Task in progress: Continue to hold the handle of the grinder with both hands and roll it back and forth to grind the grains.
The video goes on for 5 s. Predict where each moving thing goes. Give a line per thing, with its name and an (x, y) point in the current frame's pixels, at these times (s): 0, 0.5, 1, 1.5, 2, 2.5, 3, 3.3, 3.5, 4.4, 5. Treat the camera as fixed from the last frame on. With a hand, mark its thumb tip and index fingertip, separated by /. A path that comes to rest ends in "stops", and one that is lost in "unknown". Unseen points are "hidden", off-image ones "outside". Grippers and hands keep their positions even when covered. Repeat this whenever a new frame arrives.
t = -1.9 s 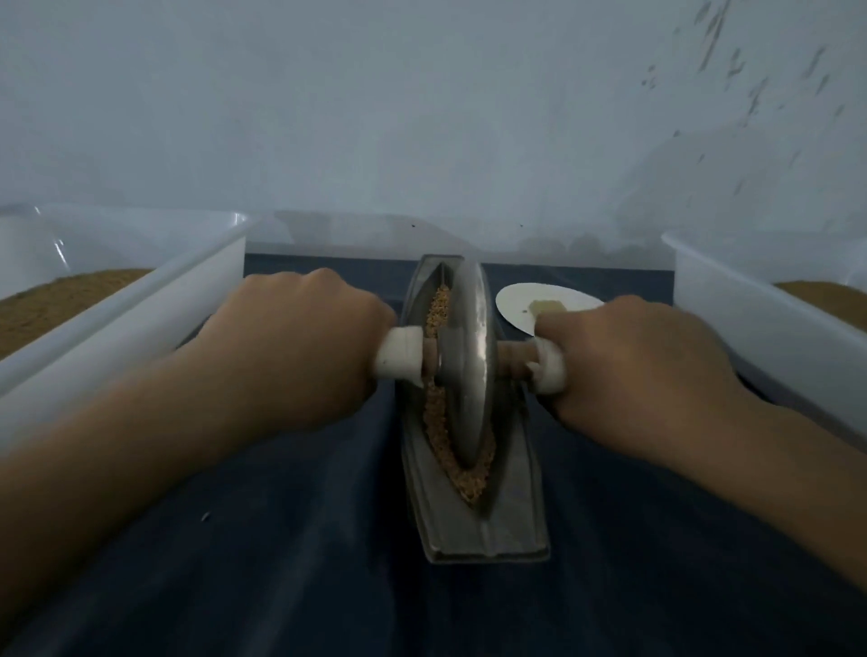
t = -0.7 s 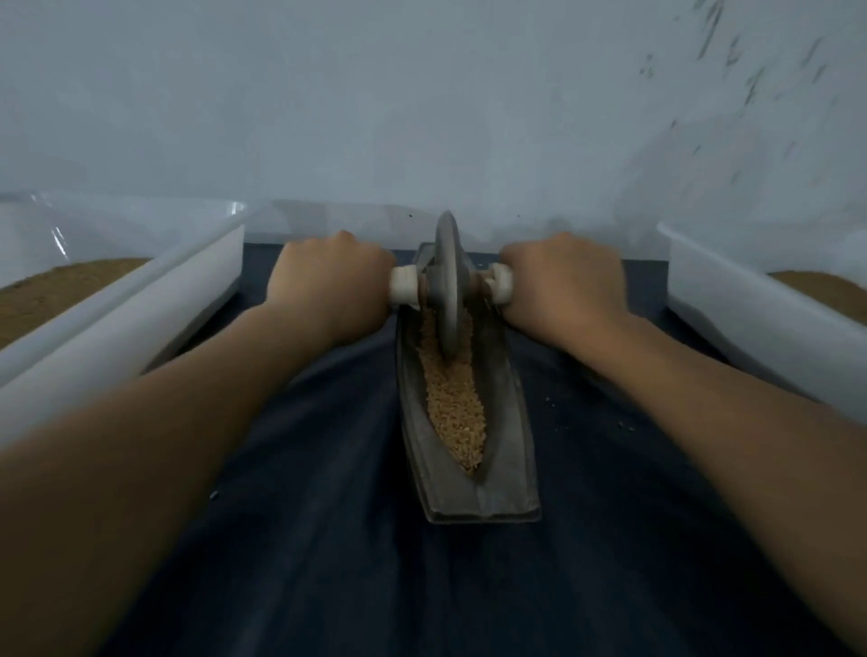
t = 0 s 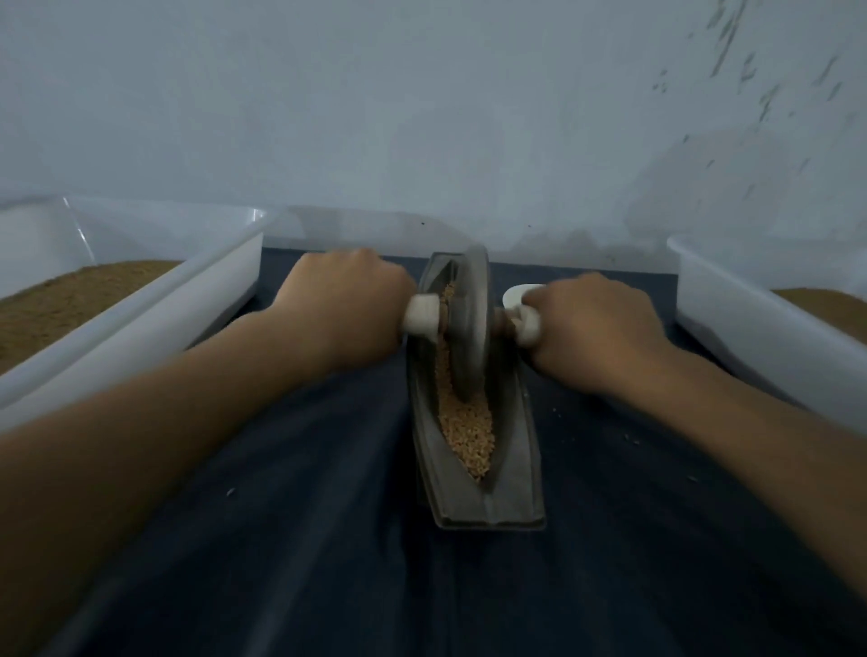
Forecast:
metal grinding wheel with handles: (470, 321) (457, 310) (471, 317) (464, 293) (449, 298) (457, 285) (457, 296) (464, 324) (466, 290) (463, 319) (462, 298)
left hand: (391, 323)/(386, 319) (393, 319)/(387, 312) (391, 320)/(390, 310) (402, 304)/(402, 293) (387, 325)/(389, 318) (396, 302)/(397, 294) (401, 326)/(398, 317) (395, 346)/(388, 335) (395, 279)/(394, 280) (388, 330)/(383, 324) (394, 298)/(388, 296)
right hand: (535, 342)/(552, 335) (527, 322)/(535, 315) (536, 341)/(552, 337) (517, 310)/(527, 307) (520, 318)/(529, 311) (516, 301)/(522, 294) (523, 326)/(528, 317) (528, 340)/(550, 333) (510, 299)/(523, 299) (525, 315)/(545, 313) (521, 308)/(534, 300)

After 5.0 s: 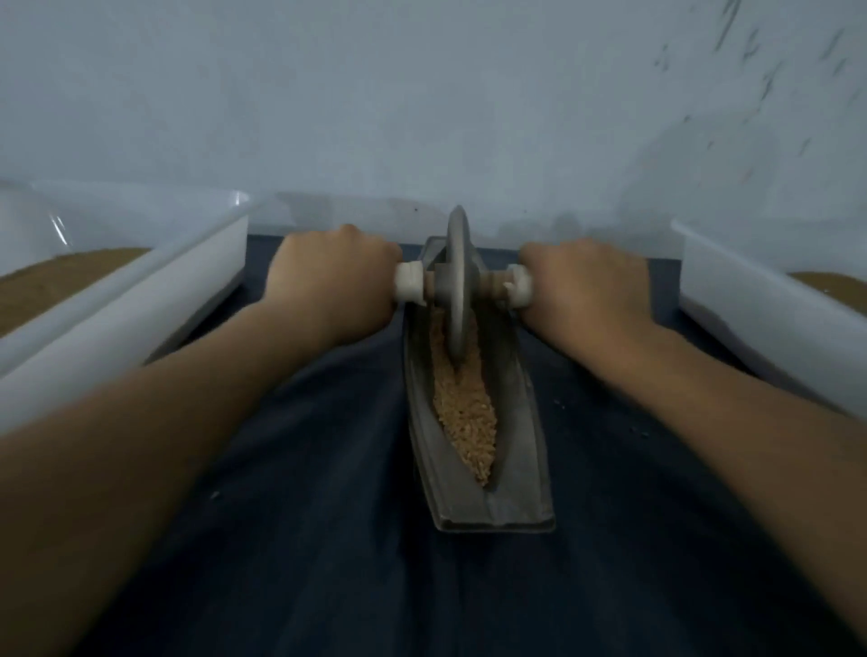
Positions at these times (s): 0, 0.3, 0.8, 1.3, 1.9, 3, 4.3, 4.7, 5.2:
metal grinding wheel with handles: (459, 284) (453, 340) (462, 321) (469, 338) (473, 330) (470, 314) (456, 305) (445, 268) (463, 270)
left hand: (387, 285)/(381, 282) (367, 368)/(358, 363) (374, 342)/(365, 334) (376, 351)/(362, 335) (377, 327)/(361, 324) (386, 313)/(381, 307) (386, 314)/(391, 304) (393, 290)/(395, 281) (394, 267)/(389, 260)
right hand: (521, 294)/(535, 286) (568, 347)/(586, 332) (544, 334)/(571, 328) (550, 343)/(581, 340) (549, 341)/(573, 335) (534, 313)/(554, 313) (538, 312)/(553, 309) (513, 262)/(518, 259) (517, 294)/(533, 290)

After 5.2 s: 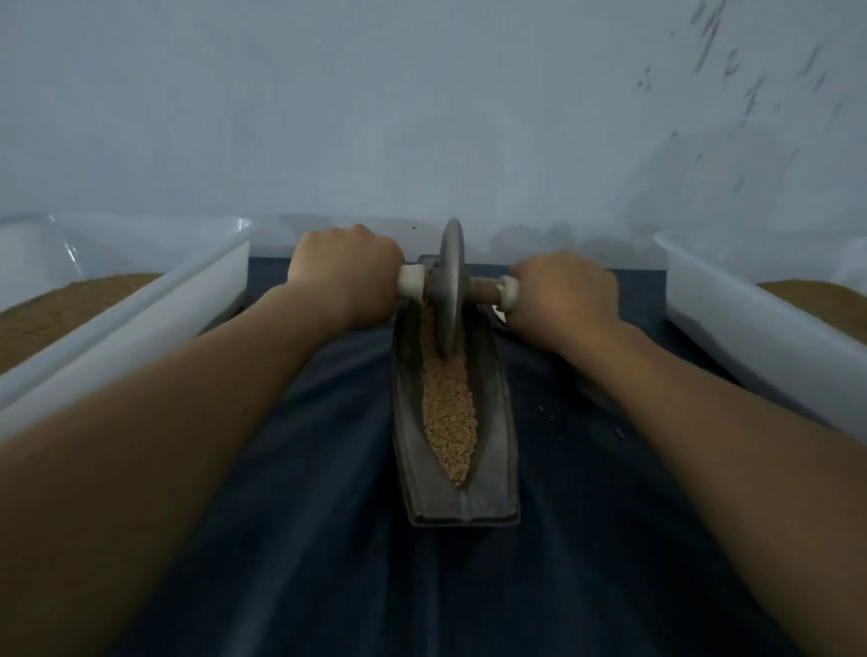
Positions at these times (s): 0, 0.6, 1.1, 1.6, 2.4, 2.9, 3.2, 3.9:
metal grinding wheel with handles: (451, 287) (455, 313) (440, 305) (451, 291) (450, 333) (439, 330) (449, 308) (442, 300)
left hand: (385, 286)/(381, 279) (378, 335)/(376, 321) (379, 319)/(375, 317) (385, 287)/(383, 281) (361, 334)/(361, 325) (365, 338)/(355, 332) (375, 300)/(373, 295) (370, 311)/(369, 303)
right hand: (504, 308)/(519, 305) (522, 333)/(536, 330) (509, 307)/(515, 303) (505, 309)/(511, 307) (535, 350)/(548, 341) (513, 328)/(532, 321) (509, 317)/(525, 312) (507, 305)/(519, 300)

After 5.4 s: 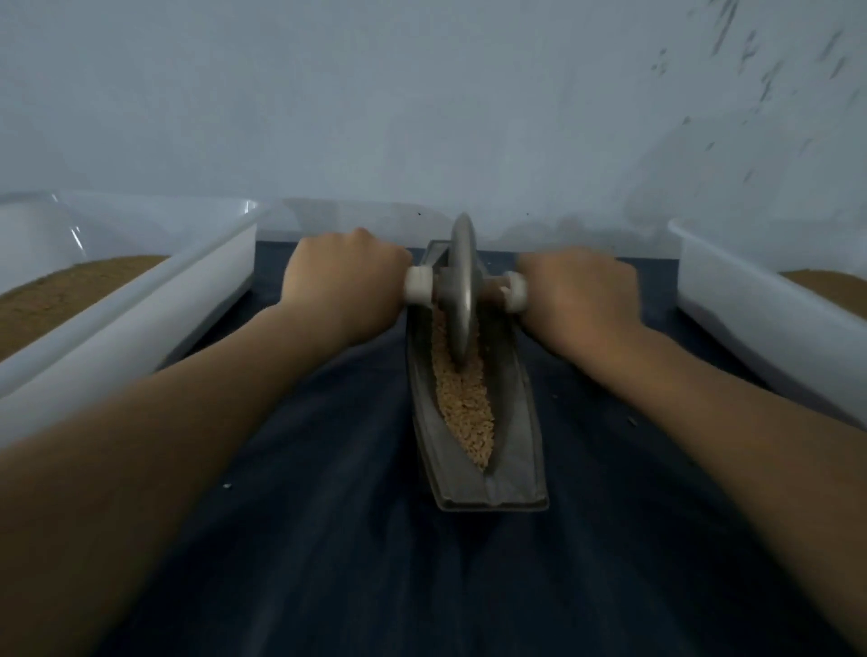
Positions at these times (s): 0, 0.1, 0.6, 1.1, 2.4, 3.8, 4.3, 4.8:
left hand: (389, 286)/(386, 280) (394, 275)/(390, 271) (394, 270)/(391, 263) (383, 286)/(380, 286) (383, 288)/(385, 281) (387, 281)/(388, 278) (395, 285)/(397, 279) (391, 288)/(389, 286)
right hand: (518, 294)/(526, 293) (509, 279)/(516, 275) (515, 293)/(527, 290) (533, 302)/(543, 303) (530, 315)/(543, 309) (526, 301)/(535, 298) (519, 291)/(530, 292) (517, 291)/(536, 288)

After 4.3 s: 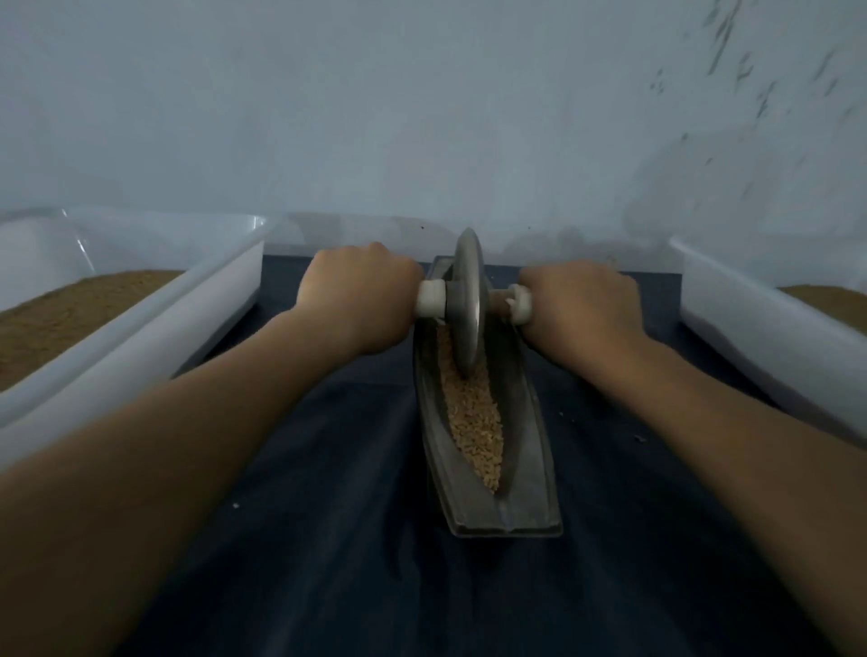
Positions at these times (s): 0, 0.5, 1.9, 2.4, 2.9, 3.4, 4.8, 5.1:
metal grinding wheel with handles: (469, 301) (463, 305) (476, 356) (480, 355) (482, 349) (480, 345) (465, 291) (488, 350)
left hand: (401, 301)/(403, 296) (398, 305)/(396, 303) (370, 352)/(372, 343) (372, 362)/(376, 352) (377, 353)/(385, 336) (377, 352)/(385, 335) (400, 285)/(402, 281) (381, 332)/(388, 324)
right hand: (524, 307)/(534, 308) (522, 308)/(541, 304) (560, 355)/(580, 345) (565, 367)/(582, 353) (559, 358)/(585, 351) (560, 362)/(581, 349) (520, 305)/(521, 299) (554, 369)/(564, 351)

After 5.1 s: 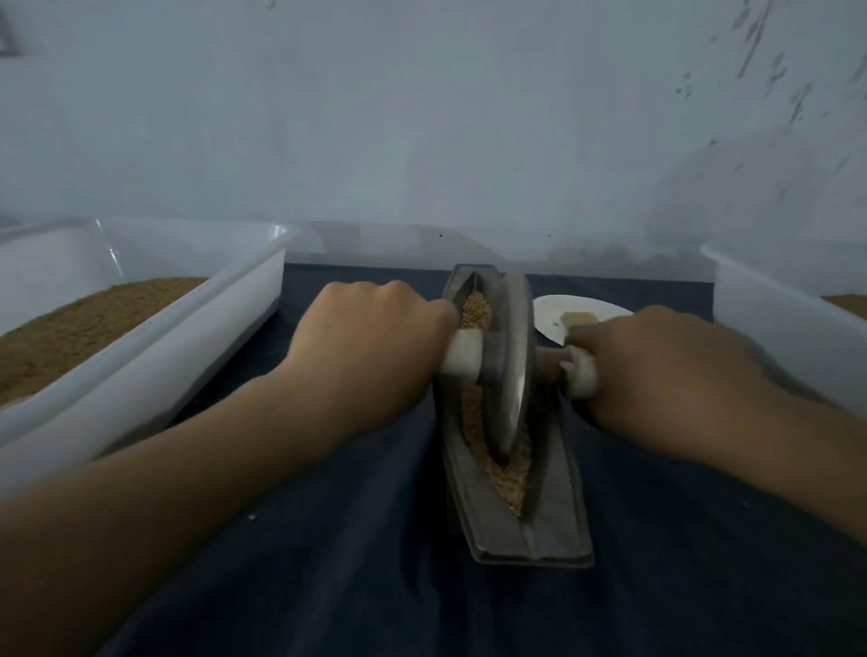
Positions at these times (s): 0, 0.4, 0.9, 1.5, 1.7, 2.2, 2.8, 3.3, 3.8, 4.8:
metal grinding wheel with handles: (509, 362) (489, 354) (486, 348) (512, 367) (484, 308) (493, 341) (485, 308) (486, 302) (484, 303) (488, 322)
left hand: (399, 341)/(407, 334) (408, 359)/(406, 347) (410, 352)/(413, 343) (388, 369)/(398, 345) (418, 307)/(418, 299) (407, 328)/(401, 324) (414, 307)/(414, 305) (422, 292)/(420, 293) (423, 303)/(419, 297) (412, 307)/(411, 301)
right hand: (578, 382)/(589, 363) (580, 373)/(591, 356) (574, 363)/(587, 352) (582, 386)/(609, 376) (543, 317)/(547, 312) (555, 338)/(570, 336) (539, 316)/(549, 317) (534, 310)/(543, 310) (538, 314)/(551, 309) (549, 325)/(567, 318)

